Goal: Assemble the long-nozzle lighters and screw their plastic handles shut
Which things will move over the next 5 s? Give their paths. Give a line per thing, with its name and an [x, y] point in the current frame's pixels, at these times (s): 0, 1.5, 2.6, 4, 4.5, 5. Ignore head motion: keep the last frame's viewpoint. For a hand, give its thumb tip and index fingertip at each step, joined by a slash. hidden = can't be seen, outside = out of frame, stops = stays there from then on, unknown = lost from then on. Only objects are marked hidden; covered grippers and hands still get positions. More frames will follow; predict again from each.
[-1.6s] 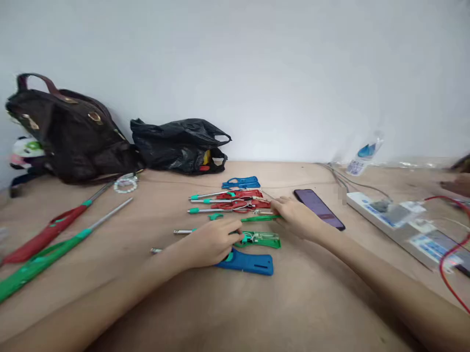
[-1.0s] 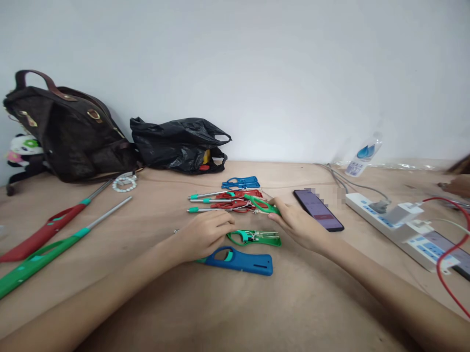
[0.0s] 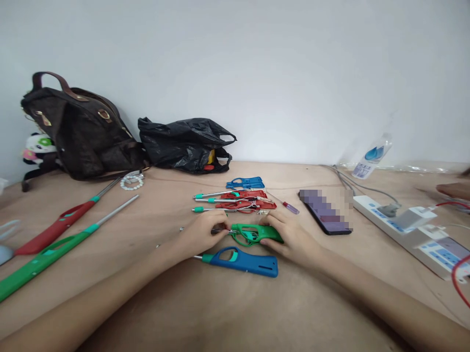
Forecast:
green long-nozzle lighter body: [239, 236] [238, 237] [237, 237] [243, 234] [248, 241] [260, 221]
green plastic handle cover: [257, 233] [254, 237] [253, 238] [252, 233] [254, 241] [278, 224]
left hand: [229, 229]/[228, 233] [228, 231]/[231, 233] [227, 231]/[227, 233] [236, 231]/[237, 235] [246, 239]/[245, 237] [224, 218]/[225, 213]
right hand: [263, 240]/[261, 231] [258, 246]/[256, 235] [263, 245]/[261, 237] [256, 241]/[261, 238] [261, 238]/[260, 246] [277, 224]/[272, 227]

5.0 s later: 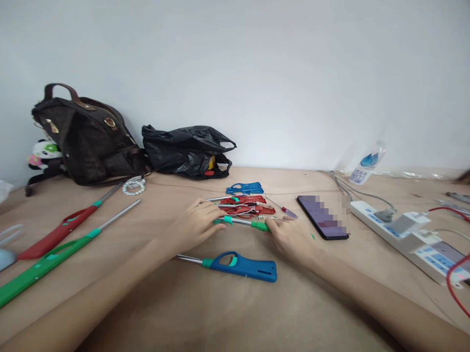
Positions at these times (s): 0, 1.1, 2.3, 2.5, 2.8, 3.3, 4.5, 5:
green long-nozzle lighter body: [260, 226] [251, 249] [237, 235] [235, 234] [231, 236] [223, 238] stops
green plastic handle cover: [278, 229] [257, 249] [266, 232] [268, 233] [263, 237] [252, 238] stops
left hand: [225, 223]/[226, 218] [248, 246]/[238, 250] [271, 234]/[274, 232] [267, 236]/[271, 237] [262, 240]/[264, 238] [254, 241]/[252, 237] stops
right hand: [276, 229]/[272, 232] [260, 251]/[263, 256] [312, 235]/[307, 242] [312, 236]/[307, 243] [312, 238]/[306, 243] [309, 235]/[307, 242] [262, 236]/[262, 238] [262, 236]/[259, 238]

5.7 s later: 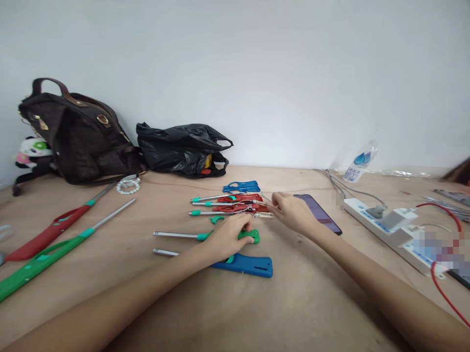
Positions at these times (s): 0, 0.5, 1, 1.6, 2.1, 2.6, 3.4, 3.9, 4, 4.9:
small purple-handled screwdriver: [274, 202] [286, 184] [271, 206] [269, 209] [260, 211] [260, 214] stops
right hand: [269, 209]/[273, 208] [286, 184]/[291, 184] [273, 196]/[275, 194] [270, 201]/[270, 198] [256, 201]/[264, 205] [251, 205]/[262, 205] [256, 214]/[263, 210] [257, 214]/[266, 212] [257, 217]/[261, 213] [258, 214]/[259, 212]

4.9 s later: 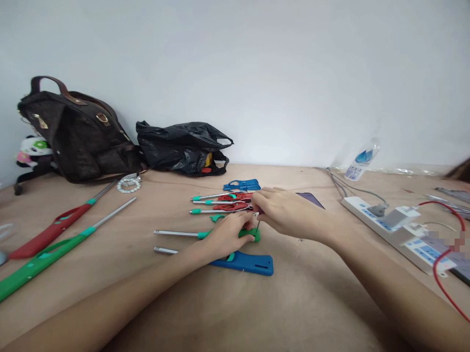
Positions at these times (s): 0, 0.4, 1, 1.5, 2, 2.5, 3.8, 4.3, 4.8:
right hand: [259, 212]/[259, 210] [260, 210]/[263, 210] [257, 213]/[263, 211] [256, 207]/[266, 206] [255, 209]/[265, 207] [252, 211]/[258, 207] [254, 209]/[256, 210] [255, 214]/[262, 210] [264, 217]/[263, 220]

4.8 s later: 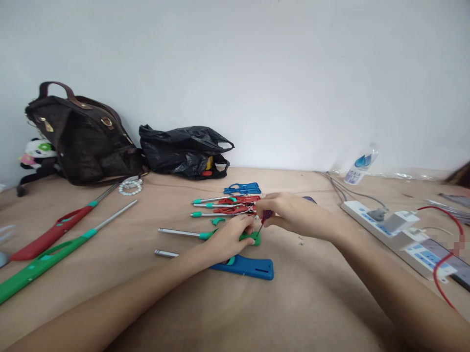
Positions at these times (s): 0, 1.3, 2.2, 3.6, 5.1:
green long-nozzle lighter body: [220, 237] [217, 241] [221, 246] [221, 247] [226, 246]
green plastic handle cover: [250, 238] [249, 238] [254, 245] [254, 245] [243, 247]
red plastic handle shell: [242, 210] [242, 210] [242, 210] [249, 211] [247, 231]
left hand: [251, 242]/[249, 236] [253, 242]/[251, 237] [258, 247]/[255, 248] [259, 249]/[256, 249] [224, 215]/[228, 216]
right hand: [265, 221]/[264, 224] [259, 217]/[264, 219] [267, 211]/[261, 209] [267, 207]/[267, 208] [267, 216]/[266, 215]

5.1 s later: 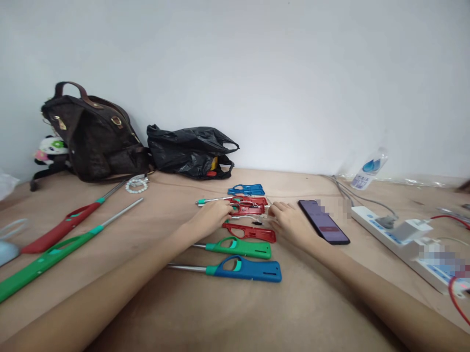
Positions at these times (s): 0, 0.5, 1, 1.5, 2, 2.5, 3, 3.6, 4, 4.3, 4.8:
metal lighter nozzle with teal collar and tubing: [225, 216] [226, 218] [224, 217] [212, 213] [209, 226] [208, 227] [208, 227] [209, 225] [208, 227] stops
left hand: [228, 216]/[232, 217] [229, 217]/[231, 222] [227, 213]/[229, 217] [223, 213]/[228, 219] [224, 224]/[222, 233] [222, 224]/[221, 232] [222, 224]/[222, 232] [221, 222]/[222, 230] [221, 224]/[220, 232] [222, 227]/[224, 232] [224, 228]/[228, 230]
right hand: [272, 219]/[270, 217] [261, 232]/[262, 228] [264, 224]/[265, 228] [271, 211]/[266, 213] [268, 228]/[263, 229] [267, 228]/[264, 229] [267, 231]/[261, 231] [265, 230]/[257, 233] [264, 231]/[257, 233] [265, 230]/[257, 232] [254, 234]/[249, 235]

